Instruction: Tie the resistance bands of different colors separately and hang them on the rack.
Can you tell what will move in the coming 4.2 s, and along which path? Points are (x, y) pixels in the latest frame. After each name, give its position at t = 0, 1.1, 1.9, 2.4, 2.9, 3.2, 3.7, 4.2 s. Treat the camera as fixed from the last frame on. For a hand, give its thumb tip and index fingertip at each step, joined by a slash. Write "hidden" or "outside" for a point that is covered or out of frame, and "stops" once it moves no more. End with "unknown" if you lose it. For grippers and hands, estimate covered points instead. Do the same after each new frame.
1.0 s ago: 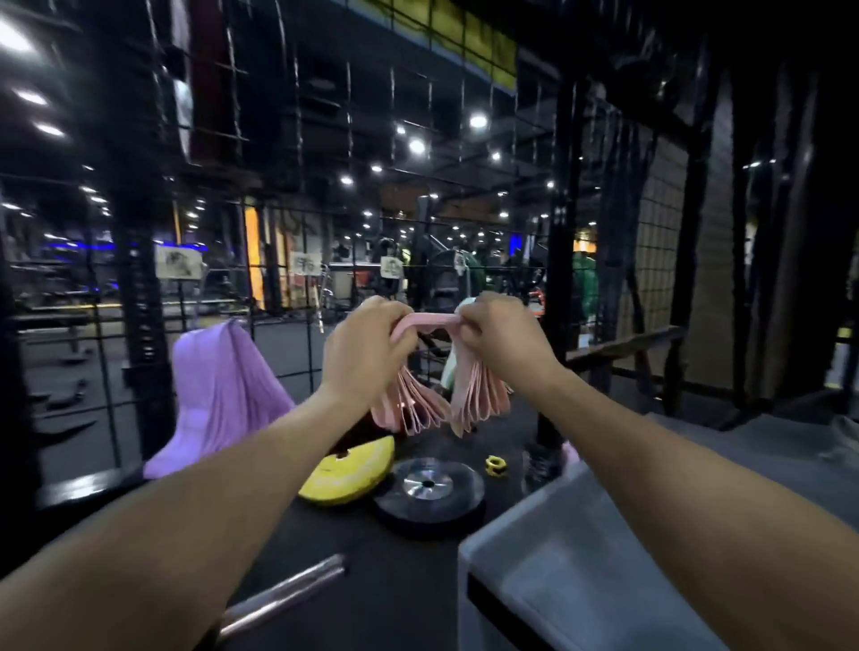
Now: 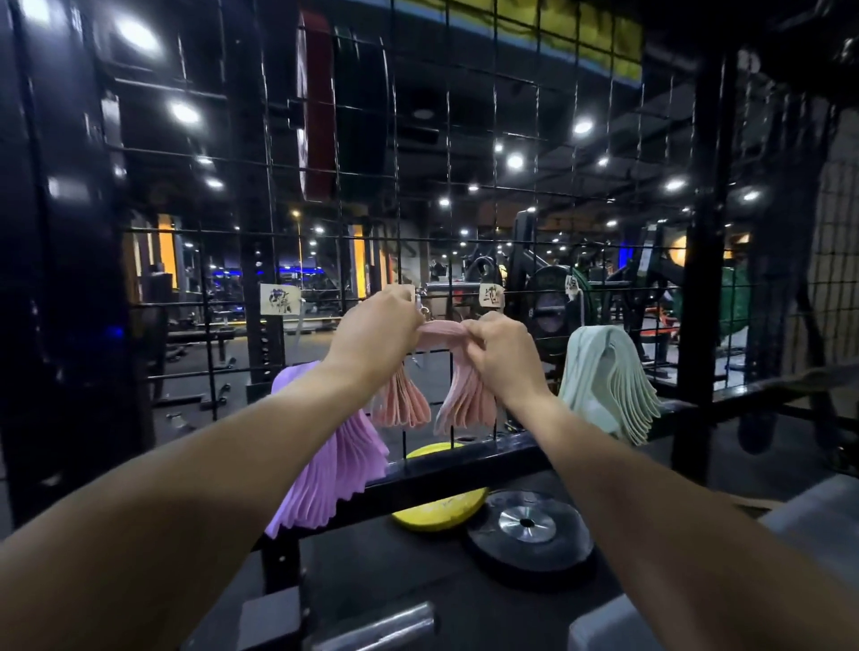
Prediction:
bundle of pink resistance bands: (438, 368) (436, 418) (432, 417) (444, 427) stops
left hand: (414, 325)/(411, 339) (417, 384)/(417, 356) (418, 423)/(416, 384) (523, 460)/(522, 425) outside outside outside outside
right hand: (459, 330)/(458, 324) (451, 394)/(439, 378) (456, 425)/(441, 390) (568, 470)/(567, 427) outside outside unknown

